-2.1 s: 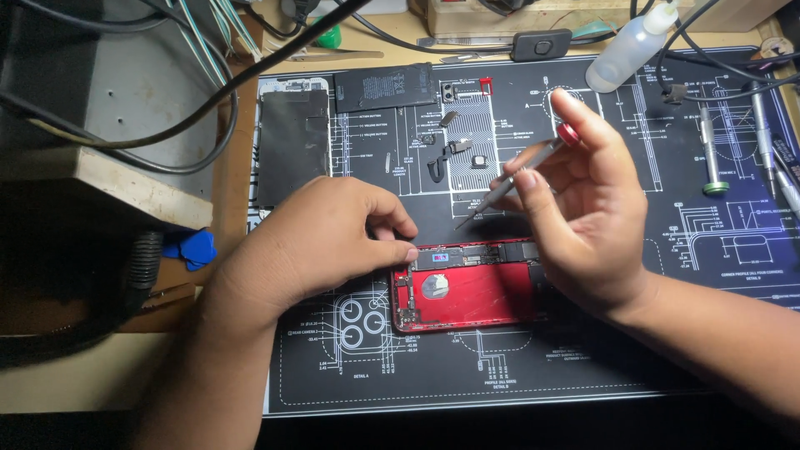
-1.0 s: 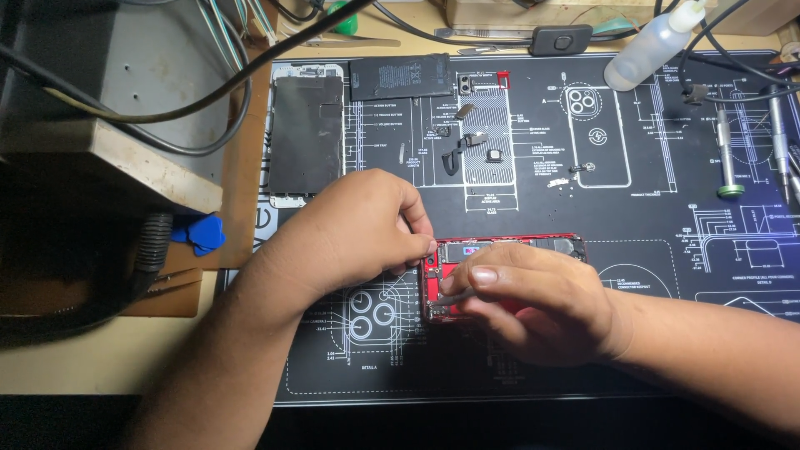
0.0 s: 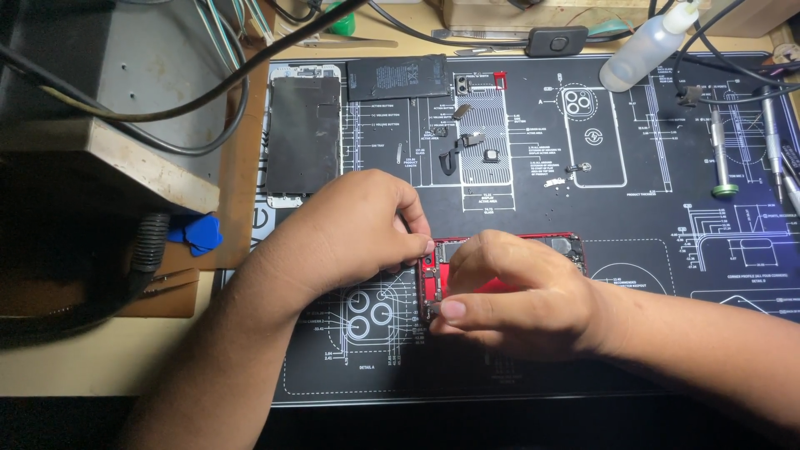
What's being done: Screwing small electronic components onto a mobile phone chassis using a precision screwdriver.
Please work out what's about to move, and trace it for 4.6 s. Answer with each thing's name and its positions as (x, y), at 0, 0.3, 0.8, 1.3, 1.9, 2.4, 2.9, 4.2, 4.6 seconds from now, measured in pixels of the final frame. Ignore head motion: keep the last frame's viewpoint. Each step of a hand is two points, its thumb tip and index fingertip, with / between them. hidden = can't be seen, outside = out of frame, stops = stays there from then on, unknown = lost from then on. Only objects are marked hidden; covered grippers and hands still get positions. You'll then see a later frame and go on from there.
silver precision screwdriver with red cap: (440, 310) (441, 317) (439, 320) (486, 273) (547, 211) (559, 198) (564, 195) (555, 197) (556, 208)
left hand: (421, 246)/(422, 249) (422, 245)/(422, 249) (427, 247)/(418, 252) (360, 272)/(360, 272) (359, 291)/(354, 279) (375, 295)/(360, 293) (434, 298)/(420, 301) (421, 296)/(413, 311) (419, 292)/(414, 306)
right hand: (441, 325)/(446, 305) (453, 333)/(448, 333) (457, 340)/(444, 323) (459, 334)/(440, 319) (545, 221)/(619, 173) (557, 208)/(634, 156) (557, 205)/(634, 153) (552, 205)/(619, 154) (553, 213)/(624, 179)

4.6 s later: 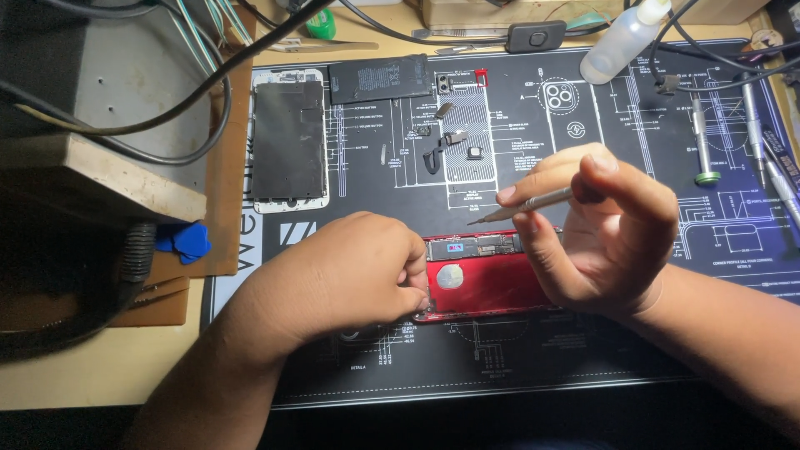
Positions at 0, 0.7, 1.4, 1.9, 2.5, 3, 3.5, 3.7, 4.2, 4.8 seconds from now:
silver precision screwdriver with red cap: (531, 204) (513, 337) (502, 180) (468, 143) (444, 79) (434, 85) (493, 75) (551, 107) (554, 142) (547, 143)
left hand: (406, 292)/(402, 306) (411, 298)/(392, 290) (420, 310)/(387, 294) stops
right hand: (531, 209)/(591, 173) (553, 341)/(489, 307) (487, 189)/(499, 180) (460, 153)/(459, 137) (436, 87)/(449, 27) (429, 91)/(440, 30) (477, 83)/outside (530, 119)/(586, 41) (544, 142)/(589, 72) (541, 142)/(587, 70)

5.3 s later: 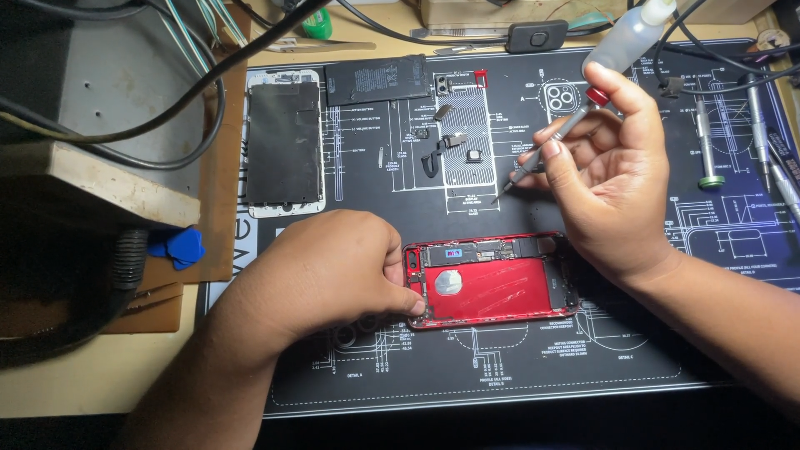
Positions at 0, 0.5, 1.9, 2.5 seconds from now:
silver precision screwdriver with red cap: (550, 145) (518, 272) (438, 325) (433, 344)
right hand: (543, 143)/(591, 72) (528, 286)/(575, 256) (467, 342)/(458, 328) (421, 388)/(419, 370)

